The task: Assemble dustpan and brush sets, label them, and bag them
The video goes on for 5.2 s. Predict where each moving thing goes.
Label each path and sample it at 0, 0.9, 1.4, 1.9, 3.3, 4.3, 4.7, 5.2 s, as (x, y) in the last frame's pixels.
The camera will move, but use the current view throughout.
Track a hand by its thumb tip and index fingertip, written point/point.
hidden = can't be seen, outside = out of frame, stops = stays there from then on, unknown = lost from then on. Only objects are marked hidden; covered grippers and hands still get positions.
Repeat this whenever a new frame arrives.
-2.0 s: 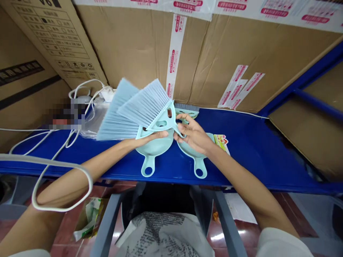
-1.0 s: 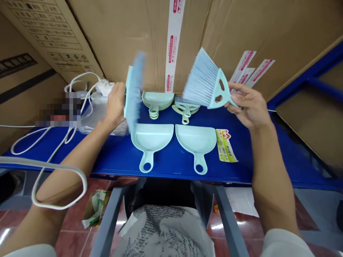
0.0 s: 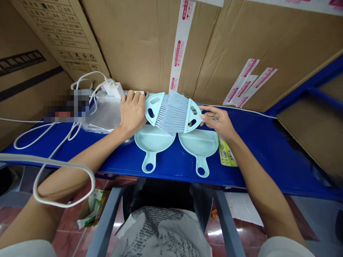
light blue hand brush: (160, 111) (159, 108) (157, 99) (140, 92) (156, 140) (157, 138) stops
light blue hand brush: (186, 116) (192, 109) (199, 103) (203, 136) (200, 145) (198, 142) stops
left hand: (146, 105)/(147, 104) (152, 110)/(149, 103) (142, 89)/(135, 92) (115, 66)/(112, 78) (145, 171)/(160, 166) (149, 167)/(163, 160) (149, 160)/(161, 153) (148, 159)/(159, 154)
right hand: (200, 115)/(197, 108) (207, 109)/(206, 108) (228, 94)/(227, 97) (214, 160)/(210, 154) (206, 166)/(195, 158) (202, 165)/(193, 148) (200, 165)/(193, 148) (201, 164)/(190, 147)

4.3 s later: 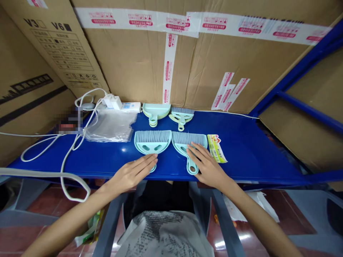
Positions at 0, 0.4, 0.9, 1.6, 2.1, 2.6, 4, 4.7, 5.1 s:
left hand: (147, 169)/(159, 161) (147, 164)/(158, 156) (146, 163)/(156, 157) (148, 167)/(149, 167) (151, 165)/(148, 165) (150, 168)/(148, 168) (150, 168)/(150, 167) (149, 169)/(149, 168) (147, 132)/(148, 134)
right hand: (194, 165)/(185, 149) (193, 165)/(184, 149) (194, 164)/(182, 149) (189, 168)/(192, 166) (188, 167)/(192, 168) (189, 167)/(189, 168) (188, 166)/(189, 168) (194, 150)/(189, 148) (183, 138)/(182, 131)

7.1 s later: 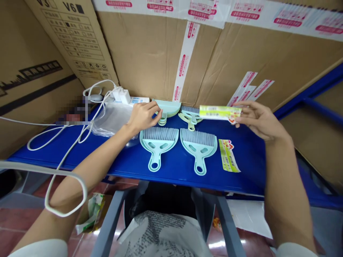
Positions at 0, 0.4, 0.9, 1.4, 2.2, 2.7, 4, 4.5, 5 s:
yellow-green paper label: (220, 113) (199, 137) (199, 138) (198, 137) (200, 138) (200, 138) (197, 136) stops
yellow-green paper label: (229, 156) (229, 156) (229, 156) (229, 156) (229, 152) (199, 126) (162, 133) stops
left hand: (160, 109)/(157, 114) (162, 111)/(159, 115) (163, 113)/(160, 117) (164, 113)/(160, 117) (164, 113)/(160, 117) (166, 104)/(166, 110) (161, 135)/(162, 132) (158, 135)/(162, 132) (160, 136)/(163, 135)
right hand: (232, 120)/(232, 107) (208, 135)/(207, 134) (206, 137)/(207, 136) (203, 138)/(206, 137) (226, 140)/(228, 139) (215, 125)/(216, 115) (202, 130)/(197, 131) (201, 130)/(198, 130) (204, 128)/(201, 127)

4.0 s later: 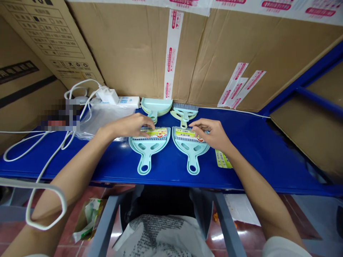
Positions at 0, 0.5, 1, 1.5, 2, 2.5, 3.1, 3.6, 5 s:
light blue hand brush: (191, 143) (191, 143) (191, 143) (191, 143) (191, 143) (190, 143) (191, 146) (191, 151) (205, 149)
mint green dustpan: (191, 145) (191, 145) (191, 145) (191, 145) (191, 145) (190, 144) (191, 146) (191, 153) (205, 151)
yellow-green paper label: (189, 134) (189, 134) (190, 135) (191, 136) (190, 136) (190, 136) (190, 139) (190, 143) (203, 141)
left hand: (151, 136)/(154, 132) (149, 136)/(153, 132) (151, 136)/(154, 135) (150, 124)/(151, 124) (147, 113)/(148, 113) (148, 113)/(149, 113) (149, 113)/(149, 113) (149, 114)/(149, 114) (156, 117)/(157, 119)
right hand: (193, 128)/(189, 128) (193, 127)/(190, 128) (196, 125)/(193, 124) (200, 124)/(198, 122) (195, 136)/(197, 134) (192, 184)/(199, 177) (191, 181)/(199, 181) (198, 144)/(197, 140) (217, 133)/(217, 131)

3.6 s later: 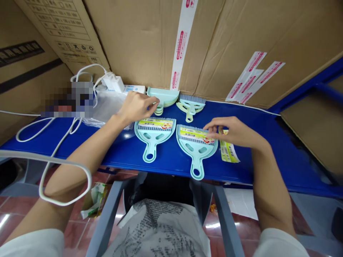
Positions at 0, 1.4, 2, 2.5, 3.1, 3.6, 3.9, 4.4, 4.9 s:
light blue hand brush: (197, 143) (211, 142) (193, 129) (193, 112) (195, 117) stops
mint green dustpan: (197, 144) (211, 143) (193, 131) (192, 114) (194, 119) stops
yellow-green paper label: (196, 135) (210, 133) (193, 120) (199, 106) (200, 107) (203, 113) (206, 115) (208, 118) (207, 119)
left hand: (156, 103)/(156, 103) (163, 106)/(164, 108) (164, 95)/(166, 95) (180, 113)/(186, 121) (177, 132)/(186, 126) (175, 126)/(185, 124) (166, 126)/(183, 121) (164, 125)/(180, 123) (163, 125)/(183, 122)
right hand: (206, 136)/(204, 132) (226, 125)/(225, 124) (213, 123)/(210, 118) (218, 115)/(216, 110) (215, 110)/(212, 102) (206, 122)/(202, 109) (209, 123)/(205, 106) (207, 127)/(203, 108) (206, 120)/(202, 106)

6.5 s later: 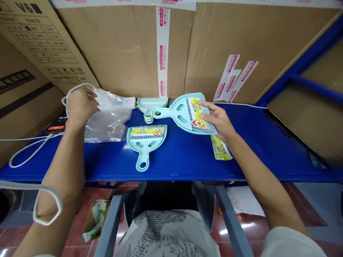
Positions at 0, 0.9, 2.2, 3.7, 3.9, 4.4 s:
light blue hand brush: (188, 114) (187, 136) (177, 116) (179, 112) (178, 112) (181, 111)
mint green dustpan: (189, 113) (188, 137) (178, 116) (181, 112) (180, 112) (183, 110)
yellow-green paper label: (199, 114) (200, 133) (189, 117) (192, 116) (192, 114) (193, 113)
clear plastic bag: (110, 111) (148, 169) (153, 109) (158, 107) (156, 104) (158, 99)
left hand: (94, 99)/(96, 94) (161, 147)/(166, 146) (149, 110)/(149, 95) (162, 128)/(164, 107) (160, 124)/(161, 103) (166, 131)/(162, 104)
right hand: (198, 116)/(196, 103) (198, 133)/(187, 119) (188, 120)/(189, 103) (192, 118)/(191, 101) (186, 127)/(191, 98) (184, 128)/(196, 94)

